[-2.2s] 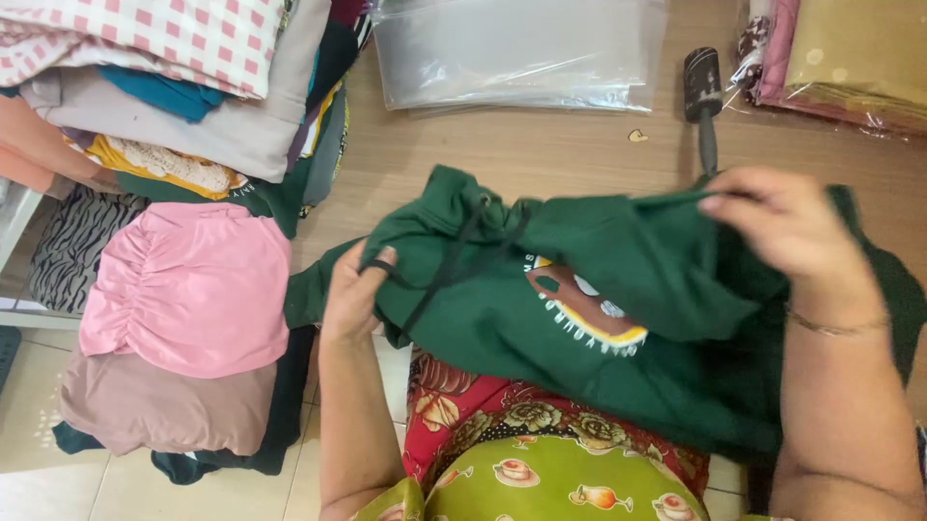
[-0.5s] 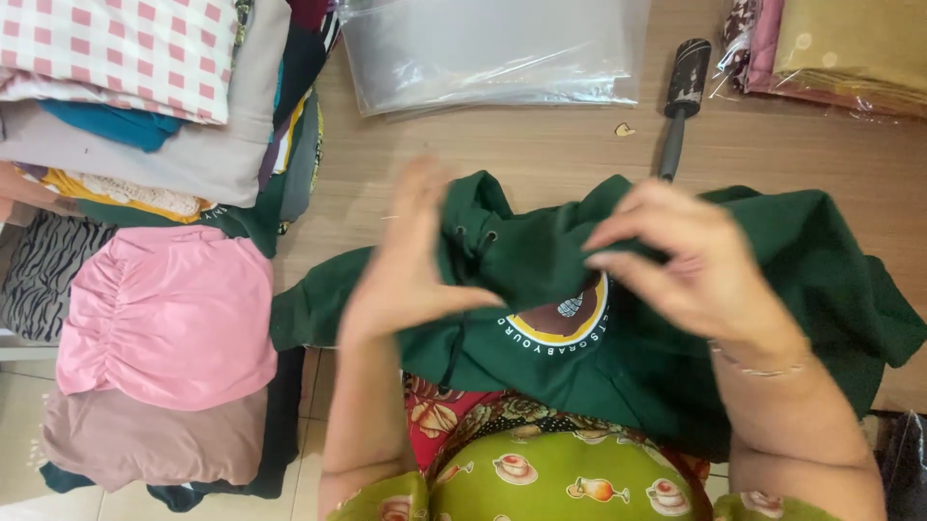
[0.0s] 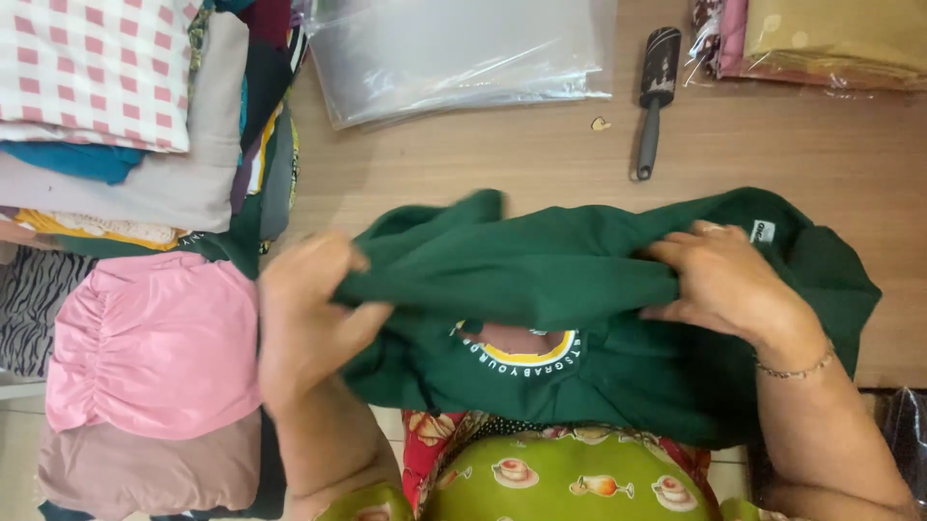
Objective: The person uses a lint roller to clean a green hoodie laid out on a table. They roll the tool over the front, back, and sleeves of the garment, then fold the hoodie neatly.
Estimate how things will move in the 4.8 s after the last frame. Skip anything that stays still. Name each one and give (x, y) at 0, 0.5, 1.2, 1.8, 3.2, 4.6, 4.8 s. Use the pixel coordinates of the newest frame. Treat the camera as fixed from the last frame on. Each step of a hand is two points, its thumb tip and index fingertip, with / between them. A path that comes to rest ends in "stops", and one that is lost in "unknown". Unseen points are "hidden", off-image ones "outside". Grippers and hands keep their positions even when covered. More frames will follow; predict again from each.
green hoodie: (587, 311) (613, 303) (552, 284) (532, 253) (545, 261) (529, 194) (527, 195)
lint roller: (656, 90) (656, 90) (656, 90) (656, 90) (875, 88) (771, 185) (796, 173)
left hand: (377, 301)/(357, 279) (370, 253)/(338, 263) (360, 186)/(327, 204) (328, 172)/(296, 163) (489, 180)/(515, 124) (513, 249)/(496, 206) (515, 253)/(496, 206)
right hand: (644, 322)/(644, 262) (896, 208)/(906, 164) (680, 209)/(705, 176) (697, 84)/(697, 114) (804, 156)/(822, 139) (772, 220)/(792, 209) (789, 211)/(802, 213)

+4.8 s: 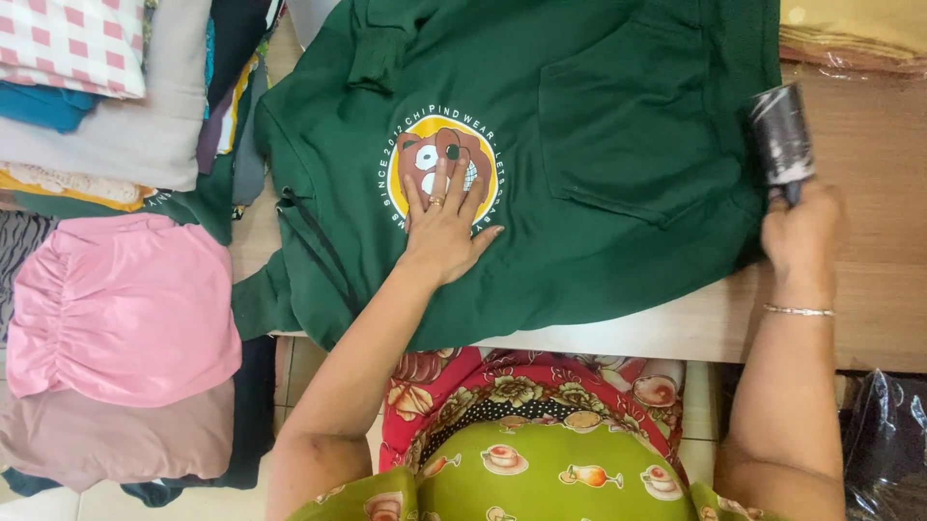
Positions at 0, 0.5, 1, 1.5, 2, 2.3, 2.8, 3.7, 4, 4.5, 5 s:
green hoodie: (514, 166) (513, 171) (519, 176) (521, 177) (524, 172) (527, 170) (525, 174) (525, 173) (523, 176) (522, 185) (522, 186)
lint roller: (786, 152) (784, 164) (707, 152) (589, 197) (601, 195) (691, 88) (620, 128) (665, 101) (632, 207) (603, 250) (644, 243)
left hand: (499, 224)/(481, 176) (497, 235)/(479, 197) (549, 241)/(558, 202) (547, 248)/(555, 212) (548, 251)/(558, 215) (549, 249)/(559, 214) (547, 251)/(559, 215) (550, 245)/(550, 216) (516, 195)/(497, 158) stops
right hand: (777, 191)/(790, 194) (780, 224)/(798, 209) (722, 191)/(728, 197) (616, 231)/(620, 228) (632, 223)/(637, 218) (709, 120)/(717, 114) (644, 157)/(654, 158) (678, 139)/(688, 138) (656, 250)/(659, 249) (623, 287)/(639, 288) (662, 290)/(671, 286)

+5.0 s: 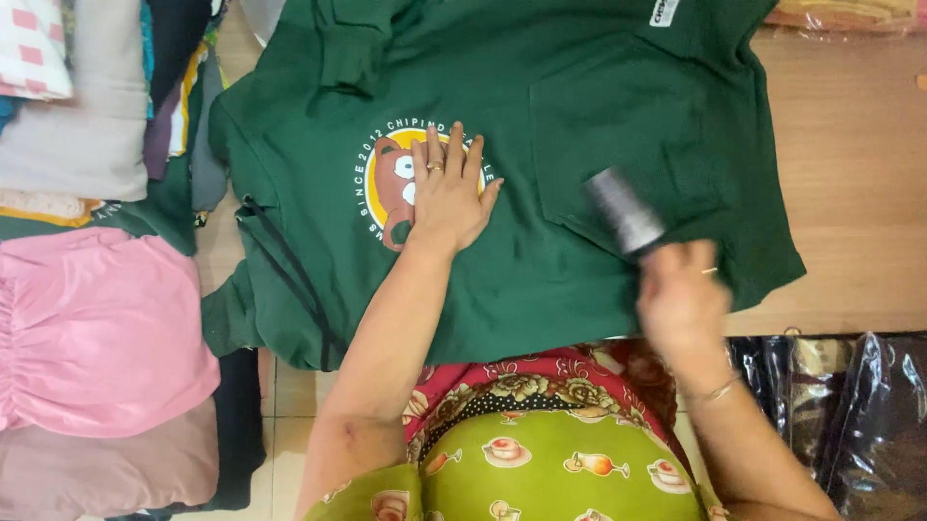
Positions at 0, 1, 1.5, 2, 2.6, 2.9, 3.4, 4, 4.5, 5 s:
lint roller: (633, 224) (696, 149) (670, 101) (638, 96) (654, 142) (751, 119) (799, 115) (817, 171) (806, 160) (788, 183)
left hand: (498, 179)/(476, 138) (494, 161)/(474, 139) (448, 146)/(455, 118) (457, 149)/(442, 125) (506, 242)/(482, 148) (506, 245)/(484, 149) (507, 245)/(485, 150) (498, 184)/(470, 142) (473, 144)/(464, 148) (578, 196)/(575, 172)
right hand: (654, 271)/(662, 266) (709, 185)/(715, 192) (682, 136)/(691, 137) (656, 133)/(662, 134) (674, 178)/(686, 180) (763, 157)/(775, 155) (800, 147)/(811, 151) (806, 198)/(824, 205) (788, 208)/(805, 198) (756, 227)/(779, 236)

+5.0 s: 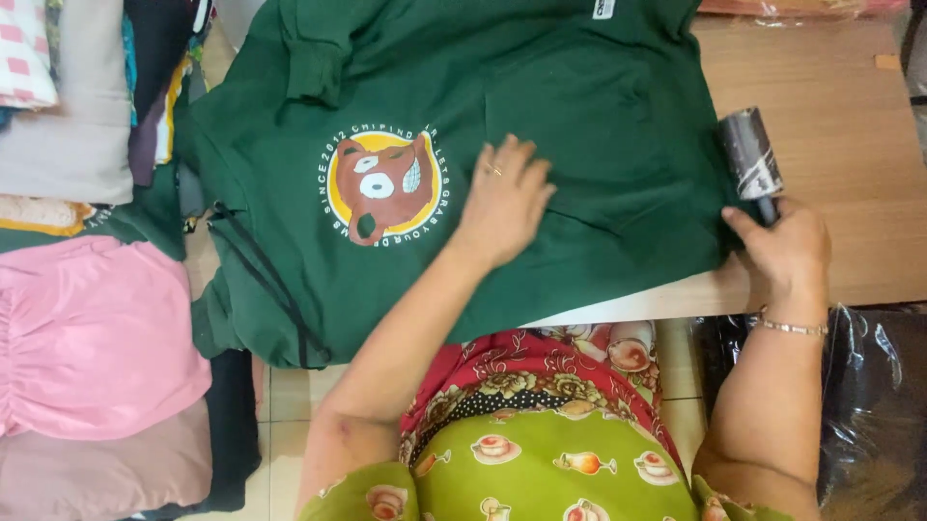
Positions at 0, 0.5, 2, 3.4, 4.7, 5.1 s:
lint roller: (755, 168) (765, 187) (628, 148) (590, 60) (760, 182) (788, 138)
left hand: (548, 187)/(544, 166) (575, 256)/(552, 171) (560, 227)/(515, 156) (545, 199)/(496, 144) (523, 152)/(485, 143) (524, 130)/(501, 126)
right hand: (726, 212)/(751, 220) (758, 231)/(796, 218) (655, 178)/(658, 178) (614, 84)/(618, 78) (742, 225)/(764, 223) (786, 184)/(806, 185)

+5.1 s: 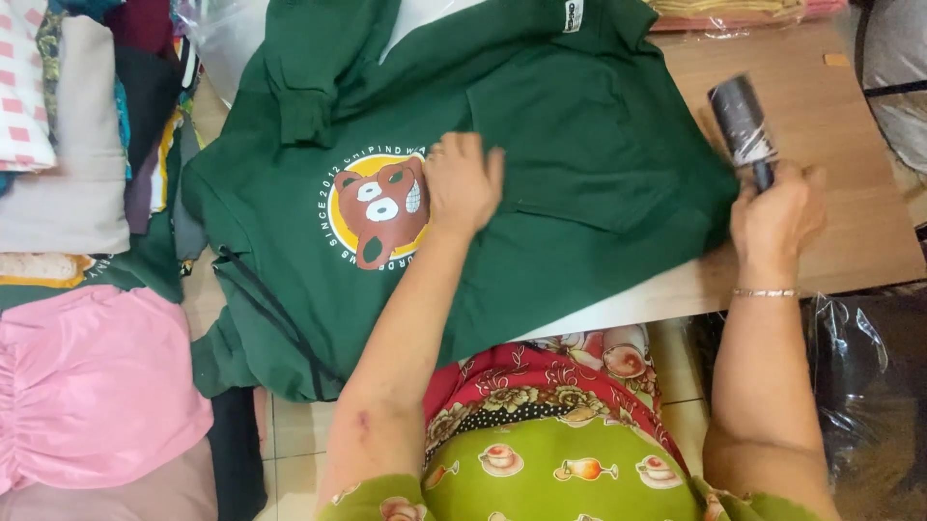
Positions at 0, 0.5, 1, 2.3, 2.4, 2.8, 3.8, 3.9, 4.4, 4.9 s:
green hoodie: (461, 185) (459, 188) (455, 184) (452, 191) (449, 196) (441, 197) (445, 195) (449, 186) (476, 290) (483, 277)
lint roller: (747, 136) (662, 231) (548, 287) (592, 228) (588, 232) (597, 187) (621, 144) (636, 132) (709, 208) (684, 115)
left hand: (498, 150)/(476, 148) (524, 176)/(519, 145) (518, 173)/(506, 141) (427, 220)/(426, 208) (407, 223)/(418, 212) (314, 207)/(380, 200) (398, 225)/(357, 198) (380, 231)/(360, 219) (404, 357)/(347, 363) (442, 197)/(432, 161)
right hand: (752, 179)/(771, 179) (680, 285)/(679, 280) (589, 317)/(585, 308) (615, 263)/(621, 257) (600, 275)/(605, 269) (612, 230)/(620, 227) (621, 184)/(679, 148) (621, 169)/(674, 141) (718, 248)/(747, 243) (686, 159)/(697, 146)

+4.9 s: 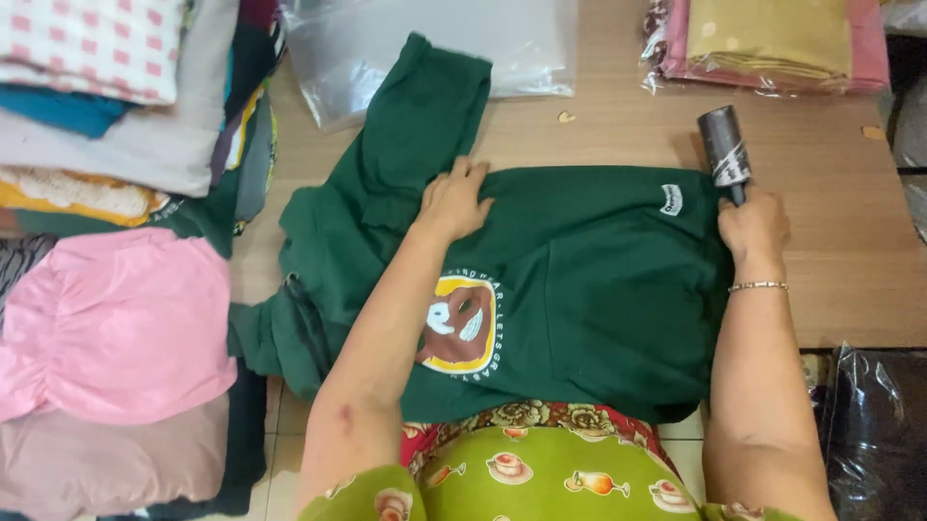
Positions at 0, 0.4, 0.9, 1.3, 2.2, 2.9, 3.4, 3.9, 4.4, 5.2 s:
green hoodie: (514, 282) (510, 272) (504, 272) (505, 271) (500, 275) (503, 273) (504, 275) (499, 270) stops
lint roller: (727, 159) (767, 67) (668, 111) (723, 162) (638, 108) (675, 145) (666, 131) (643, 146) (564, 163) (531, 150)
left hand: (492, 198)/(487, 164) (447, 173)/(407, 159) (557, 192)/(544, 181) (557, 236)/(547, 189) (561, 249)/(544, 182) (554, 233)/(533, 173) (538, 193)/(519, 172) (492, 166)/(503, 154) (454, 155)/(481, 139) (434, 148)/(466, 132)
right hand: (725, 200)/(736, 190) (740, 132)/(756, 111) (662, 170)/(690, 157) (725, 191)/(733, 190) (644, 141)/(662, 117) (697, 169)/(703, 164) (688, 157)/(693, 153) (667, 168)/(670, 166) (592, 175)/(597, 173) (561, 162)/(565, 159)

